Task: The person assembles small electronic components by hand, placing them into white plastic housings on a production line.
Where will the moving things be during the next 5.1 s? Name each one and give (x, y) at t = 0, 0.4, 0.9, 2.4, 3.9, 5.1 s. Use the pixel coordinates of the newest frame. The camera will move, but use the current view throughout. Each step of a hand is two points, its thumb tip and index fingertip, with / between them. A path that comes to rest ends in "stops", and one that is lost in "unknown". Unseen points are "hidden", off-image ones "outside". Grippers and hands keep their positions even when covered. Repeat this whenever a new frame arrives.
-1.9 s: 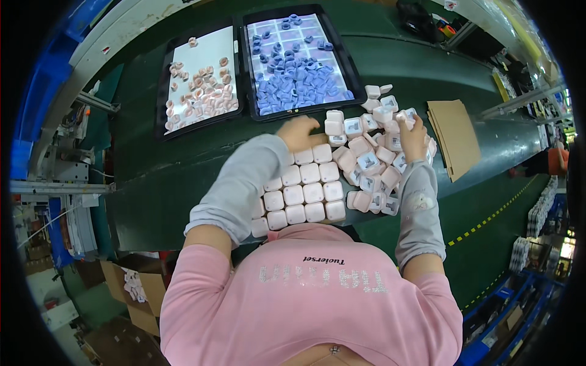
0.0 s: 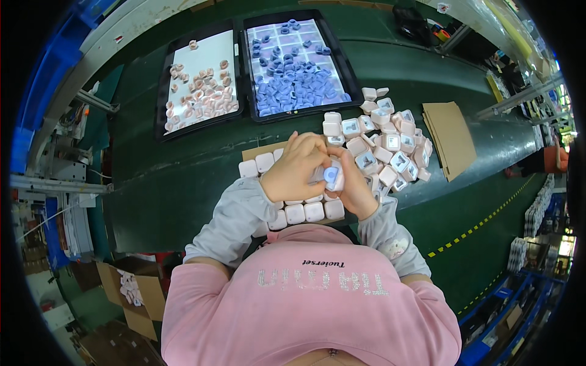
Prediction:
pale pink earbud case: (334, 177) (336, 182) (350, 164) hidden hidden hidden
pale pink earbud case: hidden hidden hidden (328, 163) (339, 156) hidden
pale pink earbud case: (279, 155) (279, 155) (279, 155) (279, 155) hidden (335, 147)
blue plastic insert: (331, 175) (337, 178) (326, 135) hidden hidden hidden
left hand: (319, 183)/(327, 167) (326, 188)/(326, 180) (322, 145)/(315, 136) (321, 174)/(330, 145) (318, 133)/(309, 127) (326, 164)/(333, 129)
right hand: (342, 154)/(326, 150) (334, 158)/(323, 165) (362, 148)/(352, 154) (329, 167)/(336, 146) (358, 142)/(351, 148) (341, 148)/(338, 130)

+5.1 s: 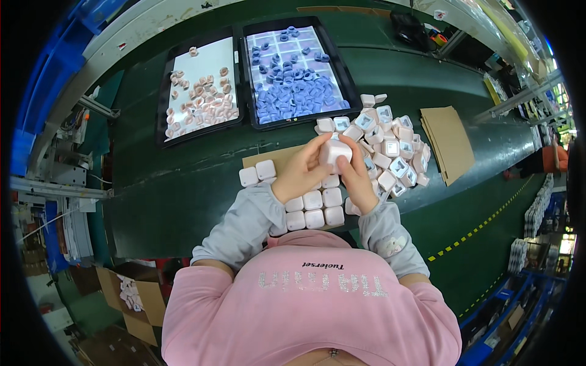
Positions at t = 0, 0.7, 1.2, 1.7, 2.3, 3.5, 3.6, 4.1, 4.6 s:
pale pink earbud case: (335, 155) (332, 165) (337, 164) (340, 172) (406, 138) hidden hidden hidden hidden
pale pink earbud case: (266, 169) (266, 169) (266, 169) (266, 169) hidden (334, 158) (333, 158) (325, 165) (340, 160)
blue plastic insert: hidden hidden (339, 164) (343, 170) (286, 108) hidden hidden hidden hidden
left hand: (326, 171)/(333, 137) (324, 179)/(333, 152) (330, 176)/(332, 157) (337, 183)/(328, 175) (293, 115)/(282, 109) (328, 177)/(331, 140) (328, 175)/(329, 139) (306, 165)/(316, 141) (336, 180)/(329, 164)
right hand: (341, 156)/(338, 138) (330, 170)/(339, 144) (354, 151)/(337, 142) (344, 152)/(329, 158) (400, 143)/(403, 144) (341, 151)/(332, 140) (338, 157)/(335, 141) (353, 152)/(334, 147) (347, 149)/(333, 144)

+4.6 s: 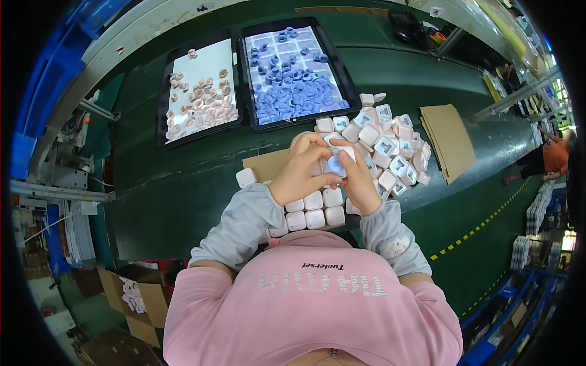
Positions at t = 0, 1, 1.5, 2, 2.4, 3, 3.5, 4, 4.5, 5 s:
pale pink earbud case: (340, 159) (409, 134) hidden hidden hidden hidden hidden hidden hidden hidden
pale pink earbud case: (246, 178) (275, 161) (284, 155) (319, 159) (318, 159) (334, 157) (350, 155) (409, 132) (400, 124) hidden
pale pink earbud case: (330, 179) (330, 179) (330, 179) (330, 179) (330, 179) (330, 179) (330, 179) (330, 179) (332, 177) (340, 159)
blue plastic insert: hidden hidden hidden hidden (329, 158) (329, 167) (351, 164) (286, 104) hidden hidden
left hand: (336, 179)/(329, 163) (275, 132)/(264, 131) (287, 170)/(277, 141) (319, 176)/(317, 140) (302, 169)/(314, 139) (329, 181)/(322, 164) (340, 177)/(335, 167) (296, 107)/(288, 101) (331, 188)/(331, 169) (334, 171)/(336, 145)
right hand: (346, 148)/(333, 143) (413, 133)/(415, 130) (342, 138)/(339, 132) (323, 160)/(324, 137) (347, 142)/(326, 137) (333, 150)/(325, 146) (356, 148)/(342, 148) (419, 125)/(410, 126) (395, 128)/(406, 120) (357, 153)/(347, 155)

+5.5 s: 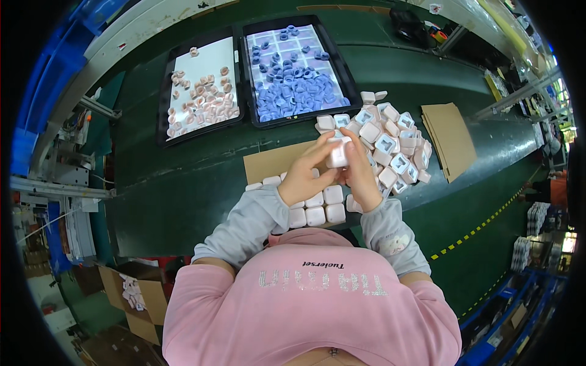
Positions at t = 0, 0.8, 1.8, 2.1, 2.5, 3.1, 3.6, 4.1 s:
pale pink earbud case: (338, 152) (332, 161) (346, 164) (392, 136) (400, 127) hidden hidden hidden
pale pink earbud case: (310, 179) (310, 179) (310, 179) (310, 179) (316, 178) (342, 154) (332, 162) (344, 154)
blue plastic insert: hidden hidden (338, 176) (293, 97) hidden hidden hidden hidden
left hand: (331, 166)/(339, 140) (328, 170)/(337, 148) (339, 186)/(332, 173) (305, 106)/(295, 100) (318, 186)/(314, 173) (332, 162)/(339, 133) (328, 166)/(335, 142) (340, 171)/(340, 155)
right hand: (350, 146)/(340, 134) (334, 164)/(339, 148) (352, 147)/(339, 153) (398, 130)/(395, 130) (397, 135)/(410, 125) (358, 144)/(338, 138) (331, 164)/(339, 140) (370, 138)/(351, 131)

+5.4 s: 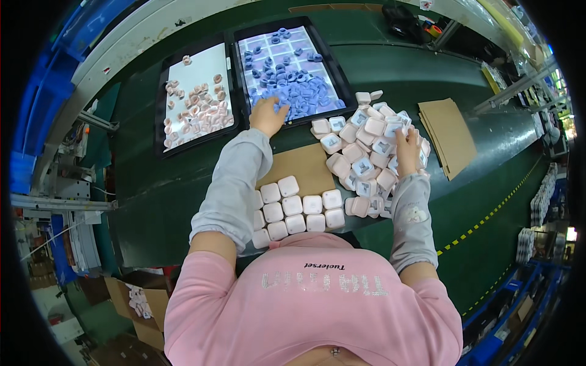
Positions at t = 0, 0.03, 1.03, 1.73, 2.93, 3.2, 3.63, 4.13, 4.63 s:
pale pink earbud case: (288, 187) (288, 187) (331, 159) (326, 166) (366, 150) (409, 140) (406, 139) (385, 164) (339, 157)
blue plastic insert: hidden hidden hidden hidden (328, 146) (277, 94) hidden hidden hidden
left hand: (290, 109)/(282, 106) (289, 112)/(281, 108) (324, 175)/(327, 140) (324, 173)/(329, 143) (328, 161)/(322, 150) (284, 99)/(276, 99) (330, 192)/(330, 179) (346, 168)/(347, 159) (323, 145)/(345, 146)
right hand: (400, 130)/(408, 129) (397, 132)/(409, 131) (333, 154)/(327, 142) (326, 170)/(326, 149) (392, 136)/(379, 130) (424, 131)/(416, 135) (402, 140)/(417, 134) (386, 164)/(389, 139) (348, 165)/(349, 147)

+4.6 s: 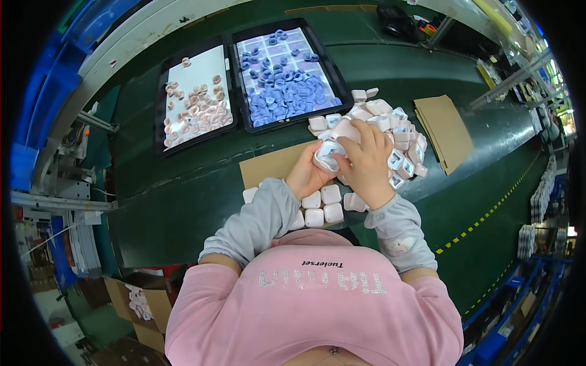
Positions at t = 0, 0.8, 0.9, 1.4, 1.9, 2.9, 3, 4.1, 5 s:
pale pink earbud case: (333, 151) (326, 145) (325, 143) (324, 137) (324, 135) (327, 146) (327, 147) (405, 135) (403, 118)
pale pink earbud case: (331, 194) (331, 194) (331, 194) (331, 194) (331, 194) (331, 194) (331, 194) (333, 206) (327, 193)
pale pink earbud case: (311, 199) (311, 199) (311, 199) (311, 199) (311, 199) (311, 199) (311, 199) (329, 185) (317, 174)
left hand: (318, 140)/(339, 140) (314, 139)/(325, 131) (312, 138)/(324, 130) (310, 129)/(322, 124) (310, 128)/(323, 123) (315, 142)/(322, 134) (315, 142)/(321, 133) (324, 219)/(336, 195) (320, 187)/(320, 172)
right hand: (343, 158)/(343, 139) (334, 149)/(333, 140) (334, 148)/(332, 136) (329, 143)/(333, 137) (330, 141)/(331, 136) (328, 145)/(326, 139) (327, 147)/(324, 141) (408, 134)/(412, 128) (404, 116)/(409, 116)

